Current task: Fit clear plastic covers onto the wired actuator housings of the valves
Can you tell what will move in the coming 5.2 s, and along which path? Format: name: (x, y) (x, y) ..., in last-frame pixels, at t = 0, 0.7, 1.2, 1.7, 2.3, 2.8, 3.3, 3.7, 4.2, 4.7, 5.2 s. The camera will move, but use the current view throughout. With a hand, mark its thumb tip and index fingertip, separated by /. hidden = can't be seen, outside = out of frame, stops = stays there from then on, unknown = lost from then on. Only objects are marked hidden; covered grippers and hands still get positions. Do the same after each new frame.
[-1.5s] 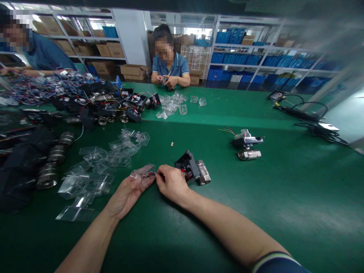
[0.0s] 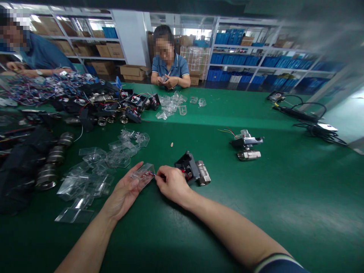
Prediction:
left hand: (140, 177)/(143, 163) (140, 179)/(143, 162) (140, 179)/(144, 163) (142, 181)/(145, 164) (146, 186)/(145, 163) (147, 187)/(142, 162) (141, 178)/(145, 166) (142, 180)/(145, 165) (143, 182)/(147, 167) (145, 182)/(149, 168) (143, 177)/(147, 169)

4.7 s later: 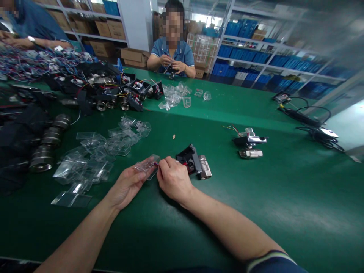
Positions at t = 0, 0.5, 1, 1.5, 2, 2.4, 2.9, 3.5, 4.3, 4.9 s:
clear plastic cover: (148, 166) (147, 164) (147, 165) (149, 167) (148, 168) (155, 166) (156, 160) stops
left hand: (147, 172)/(151, 158) (145, 167)/(149, 159) (148, 169)/(151, 160) (151, 174)/(151, 159) (158, 176)/(148, 158) (150, 164)/(151, 174) (151, 164)/(146, 177) (152, 165)/(146, 179) (152, 167)/(153, 173) (152, 167)/(158, 168)
right hand: (161, 166)/(160, 168) (160, 164)/(157, 164) (161, 167)/(159, 169) (160, 167)/(157, 168) (157, 174)/(147, 160) (159, 175)/(154, 157) (167, 178)/(165, 177) (163, 173)/(162, 174) (164, 175)/(161, 176) (163, 176)/(156, 174)

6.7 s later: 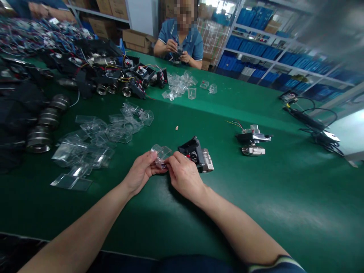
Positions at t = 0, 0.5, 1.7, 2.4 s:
clear plastic cover: (162, 154) (161, 154) (162, 155) (167, 159)
left hand: (157, 152)/(162, 154) (158, 153)/(161, 157) (162, 156)/(161, 156) (163, 159)/(158, 170)
right hand: (170, 165)/(166, 165) (166, 163)/(164, 165) (159, 170)/(161, 150) (170, 165)/(166, 150)

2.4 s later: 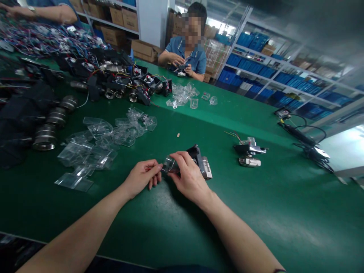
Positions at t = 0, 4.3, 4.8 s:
right hand: (172, 171)/(169, 156) (139, 93)/(145, 90) (143, 89)/(145, 87)

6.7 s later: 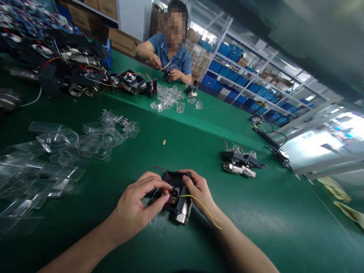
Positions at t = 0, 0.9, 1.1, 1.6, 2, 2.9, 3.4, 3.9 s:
metal valve with black actuator housing and yellow wire: (178, 196) (178, 198) (179, 196) (179, 196) (181, 198) (187, 193) (185, 195) (184, 173)
left hand: (164, 193)/(169, 188) (174, 212)/(180, 215) (172, 216)/(181, 216) (159, 198)/(159, 204) (154, 185)/(149, 190) (171, 195)/(172, 194) (170, 198)/(173, 198) (159, 187)/(158, 195)
right hand: (183, 175)/(176, 173) (186, 175)/(180, 174) (187, 175)/(180, 173) (188, 176)/(181, 174) (186, 174)/(181, 172) (187, 170)/(184, 172) (182, 206)/(189, 176) (190, 178)/(192, 162)

